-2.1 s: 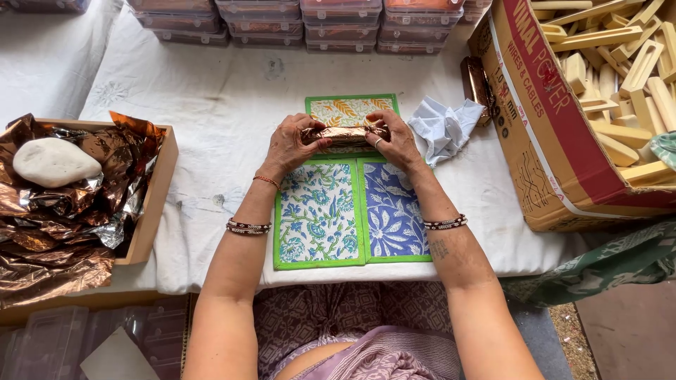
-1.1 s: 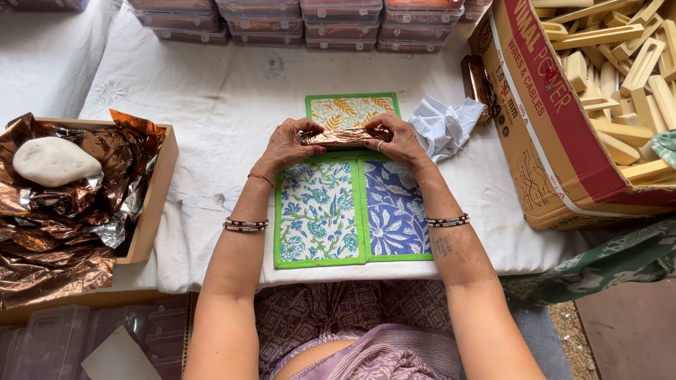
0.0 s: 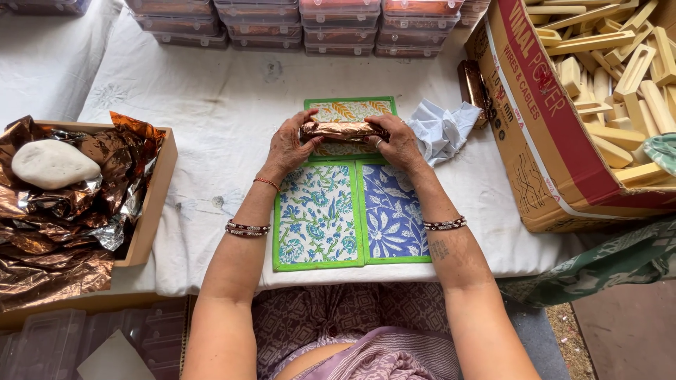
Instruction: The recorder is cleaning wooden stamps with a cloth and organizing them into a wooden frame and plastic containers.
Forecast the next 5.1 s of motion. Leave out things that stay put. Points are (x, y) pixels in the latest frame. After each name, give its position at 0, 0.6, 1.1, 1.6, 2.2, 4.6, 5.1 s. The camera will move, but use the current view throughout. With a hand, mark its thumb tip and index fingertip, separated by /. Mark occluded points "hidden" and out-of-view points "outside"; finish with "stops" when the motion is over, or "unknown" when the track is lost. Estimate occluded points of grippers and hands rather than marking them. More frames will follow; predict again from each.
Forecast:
copper foil-wrapped bar: (341, 131) (416, 99) (479, 128) (451, 87) (461, 94) stops
pale blue cloth: (441, 130) (462, 115) (490, 165) (484, 176) stops
left hand: (323, 142)/(318, 109) (322, 139)/(321, 120) (323, 140)/(323, 125) stops
right hand: (368, 140)/(367, 118) (429, 114)/(441, 106) (494, 150)/(510, 135) (457, 104)/(477, 94) (455, 112)/(476, 107) (408, 128)/(411, 130) (406, 127)/(409, 129)

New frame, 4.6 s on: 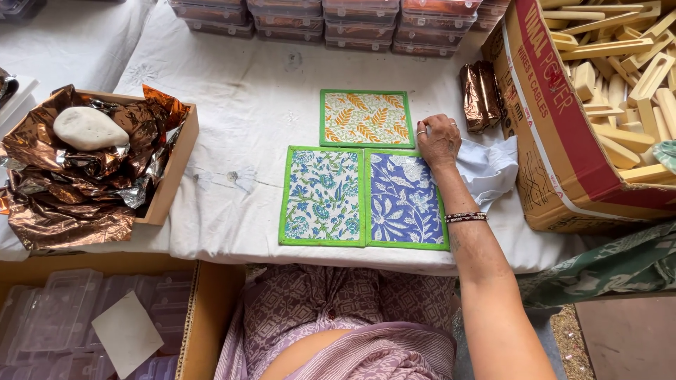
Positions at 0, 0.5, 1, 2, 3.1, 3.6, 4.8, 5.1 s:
pale blue cloth: (487, 170) (487, 170) (487, 170) (487, 170) (473, 162) (452, 143) (386, 77) (353, 91)
clear hinged plastic container: hidden hidden hidden (357, 113) (365, 113) (382, 118) (367, 128) (373, 126)
right hand: (421, 124)/(423, 127) (419, 123)/(422, 126) (421, 124)/(424, 127) (424, 124)/(426, 126) (448, 163)/(469, 153) (468, 146)/(467, 143) (392, 106)/(395, 93) (364, 118)/(364, 100)

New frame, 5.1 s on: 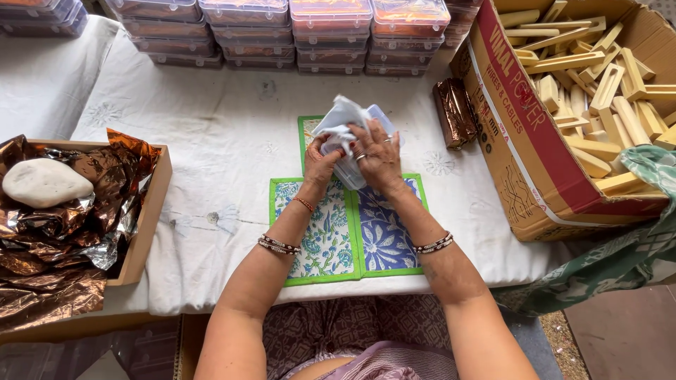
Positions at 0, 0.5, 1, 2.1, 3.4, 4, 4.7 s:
pale blue cloth: (343, 121) (386, 113) (386, 106) (392, 114) (407, 102) (392, 112) (388, 101)
clear hinged plastic container: (361, 150) (352, 147) (355, 151) (344, 133) (362, 132) (342, 129) (355, 144)
left hand: (344, 151)/(338, 135) (332, 132)/(315, 115) (334, 136)/(326, 128) (310, 131)/(308, 133) (336, 136)/(302, 112) (322, 129)/(306, 114) (333, 134)/(324, 123)
right hand: (352, 143)/(350, 126) (397, 126)/(389, 129) (401, 123)/(380, 120) (397, 127)/(384, 114) (401, 127)/(401, 111) (396, 127)/(382, 119) (408, 122)/(382, 121)

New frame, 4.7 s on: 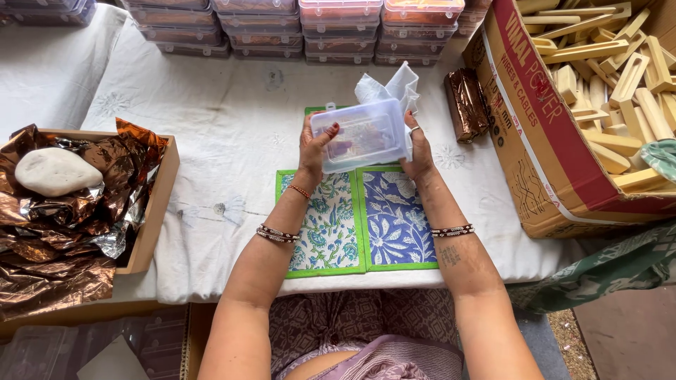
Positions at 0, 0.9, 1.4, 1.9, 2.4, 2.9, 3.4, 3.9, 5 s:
pale blue cloth: (393, 91) (384, 115) (414, 106) (398, 115) (391, 119) (318, 128) (398, 107) (383, 115) (419, 92)
clear hinged plastic container: (359, 135) (339, 113) (369, 110) (362, 140) (343, 124) (370, 131) (364, 136) (334, 115) (376, 122)
left hand: (336, 125)/(328, 114) (339, 128)/(319, 113) (311, 114)/(306, 104) (330, 125)/(321, 108) (322, 119)/(311, 113) (330, 138)/(334, 127) (356, 139)/(336, 113) (310, 121)/(287, 101) (358, 139)/(345, 129)
right hand: (413, 112)/(386, 111) (381, 124)/(368, 118) (414, 120)/(402, 111) (407, 126)/(394, 122) (391, 124)/(386, 121) (331, 165)/(332, 130) (406, 115)/(407, 102) (394, 121)/(377, 119) (417, 114)/(401, 104)

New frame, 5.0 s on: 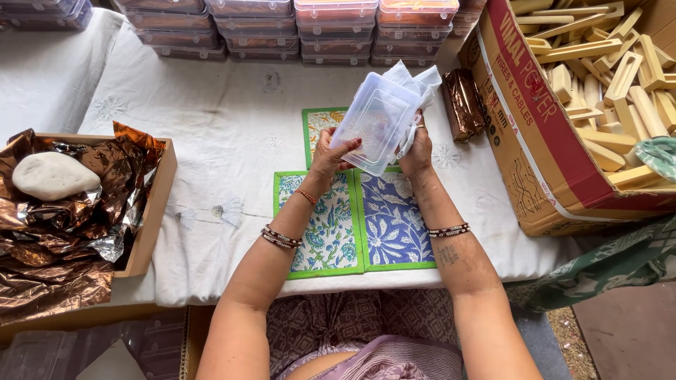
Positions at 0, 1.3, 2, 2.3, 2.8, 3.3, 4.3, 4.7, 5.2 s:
pale blue cloth: (415, 91) (418, 151) (418, 151) (418, 151) (418, 151) (418, 151) (448, 174) (484, 195) (484, 195)
clear hinged plastic container: (375, 122) (353, 119) (343, 120) (358, 128) (372, 125) (372, 148) (339, 137) (339, 131) (339, 131)
left hand: (357, 139)/(344, 129) (320, 120)/(328, 122) (318, 123)/(298, 96) (340, 129)/(309, 105) (351, 150)/(325, 102) (341, 142)/(342, 120) (315, 136)/(305, 106) (316, 131)/(307, 110) (319, 130)/(313, 108)
right hand: (416, 114)/(400, 104) (406, 128)/(413, 99) (381, 132)/(382, 118) (391, 126)/(391, 119) (419, 111)/(417, 101) (418, 112)/(401, 114) (446, 165)/(441, 161) (466, 144)/(476, 131) (455, 138)/(458, 113)

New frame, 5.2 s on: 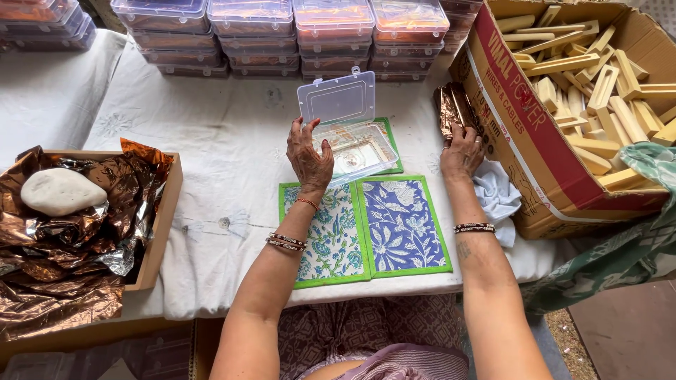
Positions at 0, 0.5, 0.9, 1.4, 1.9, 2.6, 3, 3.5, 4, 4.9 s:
copper foil-wrapped bar: (448, 114) (446, 116) (405, 122) (380, 148) (373, 145) (373, 155) (371, 163) (370, 166) stops
clear hinged plastic container: (349, 144) (349, 144) (349, 144) (349, 144) (349, 144) (353, 142) (366, 145) stops
left hand: (324, 142)/(317, 120) (326, 143)/(321, 120) (352, 146)/(323, 115) (363, 165)/(356, 131) (353, 149)/(350, 139) (320, 139)/(300, 118) (333, 144)/(324, 121) (334, 146)/(322, 123) (364, 169)/(354, 152) (349, 150)/(345, 133)
right hand: (453, 147)/(455, 123) (458, 132)/(464, 120) (442, 130)/(435, 124) (417, 139)/(405, 135) (404, 145)/(401, 131) (402, 137)/(400, 140) (397, 139)/(408, 155) (398, 146)/(404, 154) (403, 144)/(402, 152) (382, 148)/(385, 152)

